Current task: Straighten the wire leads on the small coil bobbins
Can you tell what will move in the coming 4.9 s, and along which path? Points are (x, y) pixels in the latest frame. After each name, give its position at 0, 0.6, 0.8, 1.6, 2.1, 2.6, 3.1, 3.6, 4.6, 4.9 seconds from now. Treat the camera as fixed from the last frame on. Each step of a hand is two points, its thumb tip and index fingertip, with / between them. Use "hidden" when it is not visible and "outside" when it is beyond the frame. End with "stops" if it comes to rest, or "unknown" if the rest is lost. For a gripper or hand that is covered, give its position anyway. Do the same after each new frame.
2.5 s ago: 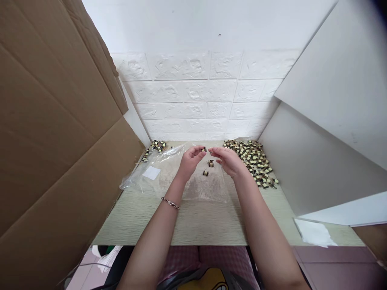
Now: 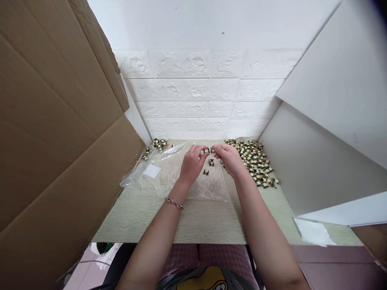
left hand: (209, 154)/(209, 149) (208, 152)/(208, 148) (208, 152)/(207, 148) (208, 150)/(205, 147) (206, 150)/(204, 144) (207, 151)/(206, 144) (204, 149)/(203, 144) (205, 150)/(203, 145) unknown
right hand: (214, 146)/(211, 150) (214, 144)/(210, 144) (211, 145)/(208, 148) (214, 145)/(214, 152) (216, 145)/(215, 152) (218, 145)/(216, 152) (225, 142)/(221, 147) (210, 146)/(209, 146) (212, 143)/(210, 144) (213, 143)/(210, 147)

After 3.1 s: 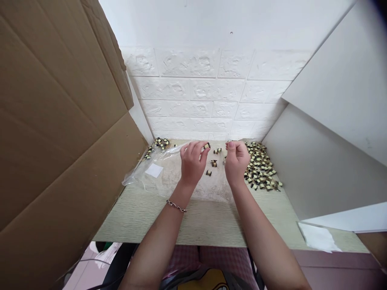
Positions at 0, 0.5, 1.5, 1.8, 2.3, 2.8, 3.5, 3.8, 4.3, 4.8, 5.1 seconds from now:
right hand: (232, 143)/(226, 148) (215, 146)/(214, 146) (218, 144)/(215, 144) (218, 144)/(215, 148) (217, 145)/(214, 151) (221, 144)/(218, 152) (221, 144)/(216, 150) (217, 145)/(216, 154) (213, 147)/(212, 156) (212, 149)/(211, 152) (213, 147)/(213, 152)

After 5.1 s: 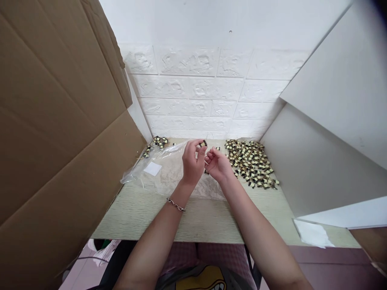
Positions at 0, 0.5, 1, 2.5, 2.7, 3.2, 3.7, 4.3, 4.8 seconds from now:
small yellow and black coil bobbin: (203, 144) (205, 145) (215, 151) (213, 150) stops
left hand: (205, 147)/(204, 143) (207, 148)/(207, 142) (216, 155)/(217, 148) (215, 153)/(215, 147) stops
right hand: (212, 146)/(212, 151) (217, 143)/(212, 145) (222, 141)/(217, 145) (222, 143)/(219, 147) (225, 141)/(220, 144) (225, 140)/(220, 140) (225, 140)/(214, 144) (218, 143)/(213, 144) (220, 142)/(216, 145)

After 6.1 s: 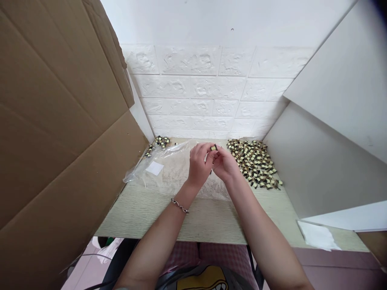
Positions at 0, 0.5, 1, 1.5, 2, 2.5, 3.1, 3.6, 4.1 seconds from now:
small yellow and black coil bobbin: (213, 148) (212, 147) (205, 145) (206, 147) (208, 149) (207, 148) (201, 145) (202, 143) (204, 144)
left hand: (215, 150)/(216, 145) (215, 150)/(214, 144) (203, 143)/(207, 144) (205, 145)/(209, 148) (207, 147)/(210, 151) (206, 146)/(209, 151) (200, 143)/(204, 145) (206, 143)/(204, 142) (209, 145)/(207, 143)
right hand: (216, 145)/(213, 148) (220, 146)/(216, 145) (212, 148)/(212, 139) (211, 146)/(210, 144) (210, 147)/(209, 146) (210, 148)/(208, 148) (208, 149)/(205, 150) (210, 148)/(210, 143) (211, 148)/(210, 149)

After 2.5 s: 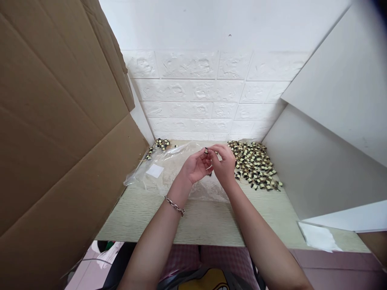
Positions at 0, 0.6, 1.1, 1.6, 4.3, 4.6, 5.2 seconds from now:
small yellow and black coil bobbin: (206, 151) (200, 148) (201, 146) (204, 147) (199, 145) (189, 133) (211, 130)
left hand: (205, 149)/(208, 153) (200, 145)/(203, 147) (206, 146)/(203, 144) (208, 148)/(207, 145) (198, 143)/(199, 145) (191, 136)/(192, 134) (213, 132)/(217, 128)

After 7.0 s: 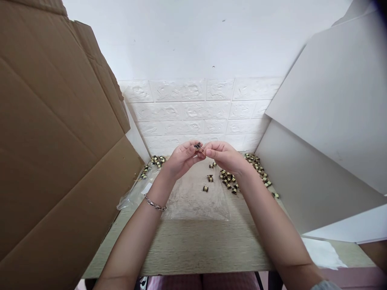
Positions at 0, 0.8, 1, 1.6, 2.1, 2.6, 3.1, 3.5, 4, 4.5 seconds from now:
left hand: (196, 145)/(201, 145) (196, 142)/(196, 143) (198, 144)/(199, 145) (197, 144)/(198, 147) (198, 145)/(198, 147) (189, 141)/(197, 143) (201, 156)/(203, 138) (201, 158)/(206, 151) (199, 154)/(203, 145) (200, 153)/(202, 147)
right hand: (206, 152)/(204, 156) (202, 145)/(202, 143) (203, 145)/(202, 145) (202, 146)/(203, 150) (202, 146)/(204, 150) (208, 142)/(208, 145) (205, 144)/(205, 147) (203, 149)/(202, 153) (211, 139)/(205, 138) (214, 144)/(206, 141)

